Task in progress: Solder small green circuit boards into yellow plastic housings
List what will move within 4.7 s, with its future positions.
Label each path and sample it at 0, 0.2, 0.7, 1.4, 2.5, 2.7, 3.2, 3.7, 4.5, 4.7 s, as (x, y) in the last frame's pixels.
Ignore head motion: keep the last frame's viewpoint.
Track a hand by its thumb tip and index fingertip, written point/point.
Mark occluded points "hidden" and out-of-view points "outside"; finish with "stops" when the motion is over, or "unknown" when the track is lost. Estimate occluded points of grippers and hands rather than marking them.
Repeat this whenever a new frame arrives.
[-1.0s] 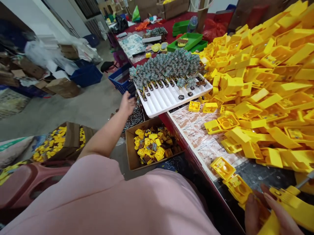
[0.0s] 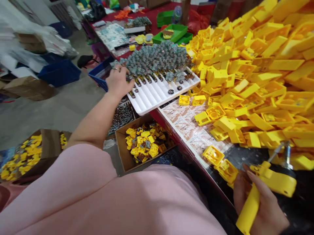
yellow soldering gun: (267, 180) (268, 181) (265, 180) (270, 182) (305, 221) outside (262, 210) (244, 196) (250, 198) (257, 203)
bunch of wired green circuit boards: (117, 67) (118, 66) (128, 61) (197, 100) stops
small yellow plastic housing: hidden hidden hidden (237, 182) (248, 188) (251, 189) stops
left hand: (136, 80)/(130, 73) (135, 81)/(129, 72) (138, 67)/(134, 56) (194, 100)/(193, 94) (202, 145)/(199, 143) (202, 141)/(199, 143) (206, 147)/(201, 147) stops
right hand: (238, 174)/(253, 170) (234, 172)/(247, 167) (234, 174)/(243, 168) (235, 175)/(246, 172) unknown

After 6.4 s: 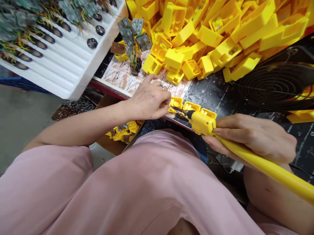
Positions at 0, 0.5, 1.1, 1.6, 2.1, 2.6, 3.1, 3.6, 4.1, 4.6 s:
yellow soldering gun: (207, 126) (240, 123) (247, 112) (217, 102) (220, 102) (223, 99) (220, 102) (237, 114) (237, 137) (217, 133)
bunch of wired green circuit boards: (133, 39) (133, 39) (133, 39) (133, 39) (138, 38) (133, 10) (131, 40) stops
small yellow plastic housing: (176, 104) (176, 104) (176, 104) (173, 102) (170, 100) stops
small yellow plastic housing: (191, 108) (191, 108) (191, 108) (187, 110) (186, 108) (186, 104) (189, 104) (189, 106) stops
small yellow plastic housing: (209, 114) (209, 114) (209, 114) (201, 118) (200, 116) (199, 114) (199, 115) (204, 116) stops
small circuit board with buzzer: hidden hidden hidden hidden hidden (130, 2) (140, 7) hidden hidden hidden
left hand: (165, 103)/(163, 105) (165, 102)/(164, 105) (166, 103)/(163, 105) (173, 106)/(182, 90) (137, 44)/(137, 45) outside outside (182, 94)/(181, 95) (176, 101)/(171, 102) (177, 101)/(172, 103)
right hand: (204, 135)/(211, 138) (226, 136)/(256, 125) (216, 124)/(226, 112) (190, 119)/(195, 108) (187, 119)/(198, 105) (187, 114)/(198, 102) (187, 113)/(198, 104) (204, 122)/(211, 120) (235, 144)/(256, 130) (208, 138)/(222, 143)

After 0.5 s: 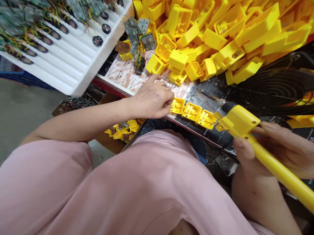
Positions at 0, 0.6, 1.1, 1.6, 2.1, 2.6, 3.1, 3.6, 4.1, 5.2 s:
yellow soldering gun: (240, 125) (248, 115) (218, 104) (221, 104) (224, 101) (222, 104) (238, 116) (237, 139) (218, 134) (236, 129)
bunch of wired green circuit boards: (139, 39) (139, 39) (139, 39) (143, 38) (140, 9) (136, 39) stops
small yellow plastic housing: (178, 106) (178, 106) (174, 102) (172, 100) stops
small yellow plastic housing: (192, 112) (192, 112) (188, 111) (187, 108) (188, 104) (191, 104) (192, 107) stops
small yellow plastic housing: (208, 119) (208, 119) (202, 119) (202, 117) (200, 115) (200, 116) (205, 117) stops
small circuit board with buzzer: hidden hidden hidden hidden (137, 2) (147, 7) hidden hidden hidden (175, 88)
left hand: (167, 102)/(165, 104) (167, 103)/(165, 105) (175, 106)/(184, 91) (142, 44)/(141, 44) outside outside (185, 95)/(184, 95) (177, 101)/(173, 102) (179, 102)/(173, 103) (163, 89)/(160, 90)
right hand: (226, 138)/(256, 128) (217, 126)/(227, 114) (190, 120)/(196, 109) (188, 119)/(199, 106) (188, 115)/(200, 103) (188, 114)/(200, 105) (205, 123)/(212, 121) (235, 145)/(256, 133) (208, 139)/(222, 145) (225, 132)/(268, 124)

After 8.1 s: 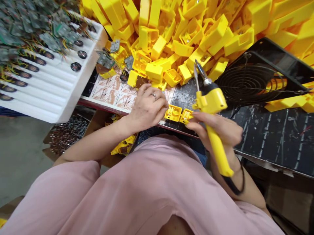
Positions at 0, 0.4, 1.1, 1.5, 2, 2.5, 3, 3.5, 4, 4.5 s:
yellow soldering gun: (210, 106) (210, 138) (203, 135) (210, 123) (218, 110) (212, 109) (203, 104) (201, 105) (196, 104) (201, 105)
small yellow plastic housing: (187, 117) (189, 118) (189, 118) (189, 118) (189, 118) (188, 118) (175, 113) stops
small circuit board with buzzer: (142, 81) (142, 81) (142, 81) (142, 81) (142, 81) (134, 93) (126, 105) (126, 103) (124, 102) (127, 100)
left hand: (167, 106)/(164, 108) (167, 105)/(165, 106) (168, 106)/(165, 108) (169, 105)/(167, 107) (131, 88)/(135, 89) (137, 89)/(135, 94) (132, 101)/(136, 102) (138, 101)/(133, 98) (137, 99)/(139, 95) (127, 89)/(126, 91)
right hand: (187, 121)/(190, 116) (210, 148)/(218, 133) (198, 142)/(204, 146) unknown

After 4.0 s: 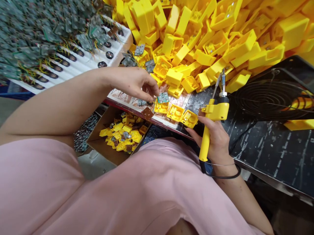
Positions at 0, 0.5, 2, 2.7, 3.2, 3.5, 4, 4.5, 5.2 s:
yellow soldering gun: (213, 112) (218, 115) hidden (226, 151) (224, 148) (229, 143) (231, 144) (214, 144) (237, 140)
small yellow plastic housing: (161, 106) (161, 106) hidden hidden hidden (178, 115) hidden hidden hidden
left hand: (154, 101)/(155, 97) (145, 90)/(142, 92) (181, 114)/(177, 117) (181, 115)/(176, 116) (182, 114)/(175, 116) (182, 107)/(180, 110) (183, 108)/(180, 112) (185, 111)/(180, 113) (185, 111)/(181, 114)

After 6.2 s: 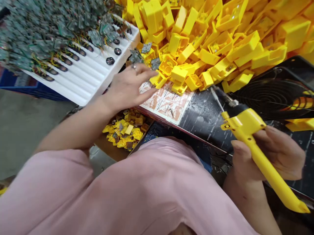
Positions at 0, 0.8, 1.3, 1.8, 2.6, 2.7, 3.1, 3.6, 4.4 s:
yellow soldering gun: (244, 127) (222, 94) (248, 119) (233, 114) (226, 114) (226, 113) (208, 109) (206, 109) (217, 110)
small yellow plastic housing: hidden (193, 110) (193, 113) (186, 118) (177, 114) (181, 113) (186, 115) (189, 115) (191, 115)
small yellow plastic housing: hidden (202, 102) (212, 121) (212, 121) (204, 122) (202, 122) (196, 123) (199, 123) (203, 123)
small yellow plastic housing: (158, 80) (158, 80) (158, 80) (158, 80) (158, 80) (158, 80) (158, 69) (167, 98) (180, 108)
left hand: (155, 92)/(154, 77) (185, 90)/(195, 86) (194, 120)/(195, 112) (187, 119)/(186, 103) (173, 114)/(180, 104) (174, 115)/(182, 107) (171, 89)/(171, 78) (169, 90)/(168, 87) (167, 104)/(170, 89)
right hand: (224, 136)/(275, 131) (199, 110)/(202, 102) (205, 134)/(220, 120) (196, 131)/(211, 115) (199, 128)/(211, 115) (197, 130)/(209, 116) (184, 125)/(191, 113) (187, 122)/(189, 111) (190, 121)/(200, 108)

